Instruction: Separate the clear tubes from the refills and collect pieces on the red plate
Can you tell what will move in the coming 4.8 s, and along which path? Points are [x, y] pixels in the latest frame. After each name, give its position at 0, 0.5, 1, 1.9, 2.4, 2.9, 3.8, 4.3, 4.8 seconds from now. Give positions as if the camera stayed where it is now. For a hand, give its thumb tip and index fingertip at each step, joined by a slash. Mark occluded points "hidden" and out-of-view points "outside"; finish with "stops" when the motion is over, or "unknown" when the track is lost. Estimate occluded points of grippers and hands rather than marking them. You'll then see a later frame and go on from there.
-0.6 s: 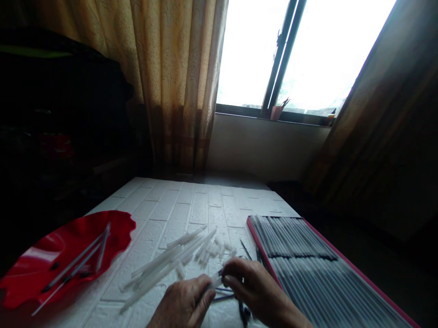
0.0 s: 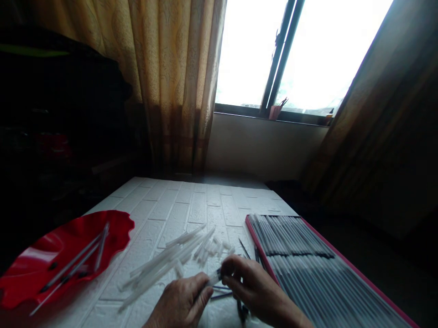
clear pen with dark refill: [214, 279] [217, 283] [215, 267] [232, 237] [206, 263] [199, 266] [192, 272] stops
left hand: [209, 286]/[205, 301] [212, 291]/[212, 296] [204, 271]/[202, 283] [175, 273]/[187, 274] [186, 241]/[184, 243] [188, 244]/[184, 246] [184, 243]/[182, 263] [182, 247]/[182, 265] [186, 247]/[183, 266]
right hand: [226, 277]/[223, 279] [226, 267]/[240, 288] [231, 257]/[230, 265] [239, 251]/[231, 242] [213, 273]/[212, 284] [210, 276]/[208, 286] [198, 280]/[196, 297] [194, 283]/[189, 300] [195, 280]/[190, 283]

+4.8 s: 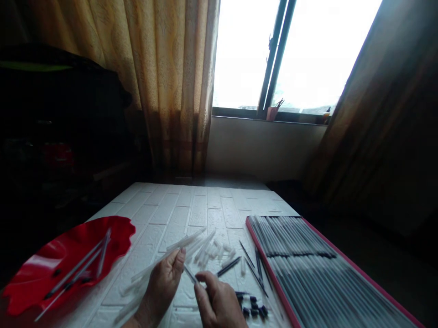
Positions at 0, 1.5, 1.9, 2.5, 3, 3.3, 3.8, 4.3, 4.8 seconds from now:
clear pen with dark refill: [192, 275] [345, 294] hidden hidden hidden hidden hidden hidden hidden
left hand: [187, 250]/[184, 269] [192, 258]/[191, 264] [188, 255]/[189, 263] [187, 256]/[187, 261] [178, 250]/[181, 256] [157, 234]/[167, 240] [170, 236]/[174, 233] [169, 248]/[171, 251] [165, 237]/[165, 234]
right hand: [196, 283]/[192, 287] [345, 286]/[335, 276] [345, 287]/[334, 278] [342, 287]/[334, 273] [342, 288]/[338, 271] [341, 279]/[349, 268] [308, 271]/[299, 256] [242, 245]/[237, 246] [250, 264]/[246, 266]

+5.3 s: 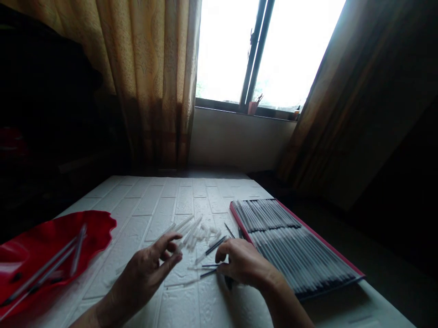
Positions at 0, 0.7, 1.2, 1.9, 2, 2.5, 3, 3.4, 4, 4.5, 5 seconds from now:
clear pen tube: [171, 250] [185, 255] [184, 261] [168, 263] [167, 265] [182, 260] [185, 262] [186, 261] [186, 265] stops
dark ink refill: [211, 272] [212, 236] [203, 242] hidden hidden hidden hidden hidden hidden hidden hidden
black pen end plug: hidden hidden hidden hidden [224, 270] [207, 249] [202, 254] [205, 251] [201, 257] stops
left hand: [177, 256]/[180, 242] [181, 264]/[184, 260] [182, 269]/[187, 262] [178, 253]/[178, 252] [178, 252]/[177, 251] [182, 267]/[184, 258] [182, 269]/[186, 261] [183, 268]/[186, 261] [180, 270]/[187, 268] stops
right hand: [221, 268]/[216, 265] [218, 225]/[218, 223] [206, 236]/[208, 235] [232, 272]/[223, 271] [230, 273]/[222, 274] [209, 253]/[205, 253] [204, 259]/[198, 257] [206, 257]/[200, 256] [202, 260]/[195, 259] stops

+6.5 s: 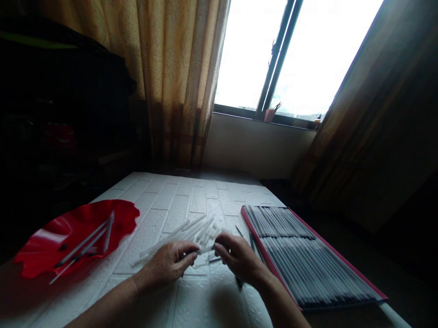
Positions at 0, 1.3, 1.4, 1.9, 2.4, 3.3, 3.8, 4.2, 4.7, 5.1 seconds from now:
clear pen tube: [202, 251] [200, 251] [200, 251] [200, 252] [201, 252] [200, 251] [202, 245] [199, 242] [179, 250] [181, 237]
black pen end plug: [216, 246] [212, 247] [212, 247] [212, 247] [212, 247] [214, 248] [222, 241] [221, 247] [173, 279] hidden
left hand: [196, 255]/[201, 255] [195, 255]/[199, 256] [196, 255]/[199, 257] [195, 254]/[200, 257] [196, 255]/[200, 258] [196, 257]/[200, 251] [196, 252]/[195, 251] [195, 243]/[194, 238] [187, 228]/[187, 238] [189, 232]/[187, 243]
right hand: [215, 246]/[216, 254] [215, 249]/[212, 248] [215, 248]/[213, 250] [215, 247]/[212, 249] [215, 247]/[215, 255] [215, 246]/[217, 257] [220, 242]/[221, 245] [221, 250]/[221, 247] [225, 239]/[224, 243] [245, 229]/[239, 227]

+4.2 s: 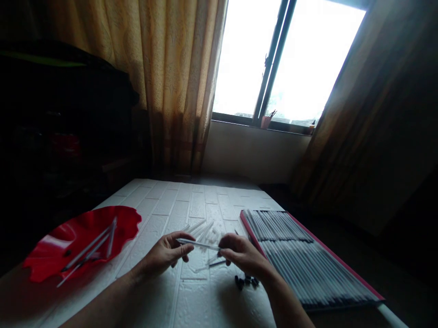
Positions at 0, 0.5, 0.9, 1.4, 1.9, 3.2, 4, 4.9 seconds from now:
clear pen tube: [199, 244] [180, 253] [182, 239] [192, 251] [192, 255] [200, 257] [201, 258] [249, 225]
black pen end plug: [220, 249] [174, 280] hidden hidden hidden hidden hidden hidden
small clear pen cap: hidden hidden [238, 249] [238, 244] [237, 239] [211, 255] hidden hidden
dark ink refill: hidden hidden hidden hidden [221, 244] [205, 267] stops
left hand: [196, 245]/[195, 241] [188, 230]/[187, 241] [189, 235]/[187, 246] [197, 253]/[193, 264] [197, 257]/[197, 262] [199, 261]/[198, 267] [196, 263]/[191, 272] [200, 258]/[199, 260]
right hand: [220, 252]/[220, 250] [224, 242]/[223, 246] [244, 232]/[238, 231] [240, 247]/[236, 243] [236, 239]/[232, 237] [212, 257]/[206, 254] [207, 259]/[205, 269] [253, 216]/[249, 218]

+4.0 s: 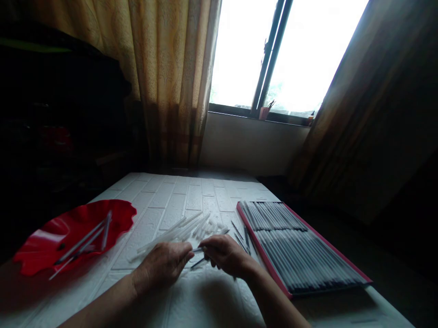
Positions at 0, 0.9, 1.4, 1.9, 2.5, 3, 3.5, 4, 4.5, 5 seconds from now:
clear pen tube: [196, 250] [244, 217] [333, 253] hidden hidden hidden hidden hidden hidden hidden
clear pen tube: hidden hidden hidden hidden [200, 227] [200, 227] [194, 227] [202, 227] [187, 228] [189, 227]
dark ink refill: [198, 262] [198, 262] [198, 262] [198, 262] [198, 262] [198, 262] [198, 262] [198, 262] [198, 262] [198, 244]
left hand: [192, 254]/[186, 263] [195, 250]/[194, 251] [193, 248]/[194, 251] [192, 247]/[193, 251] [192, 269]/[191, 268] [190, 261]/[189, 264] [188, 258]/[188, 263] [190, 247]/[189, 245] [184, 234]/[188, 234] [182, 234]/[188, 231]
right hand: [202, 250]/[200, 260] [248, 208]/[244, 209] [317, 237]/[310, 225] [314, 240]/[309, 236] [239, 227]/[234, 230] [208, 221]/[200, 220] [206, 226]/[199, 227] [210, 217]/[211, 219] [200, 250]/[195, 249] [203, 242]/[200, 243]

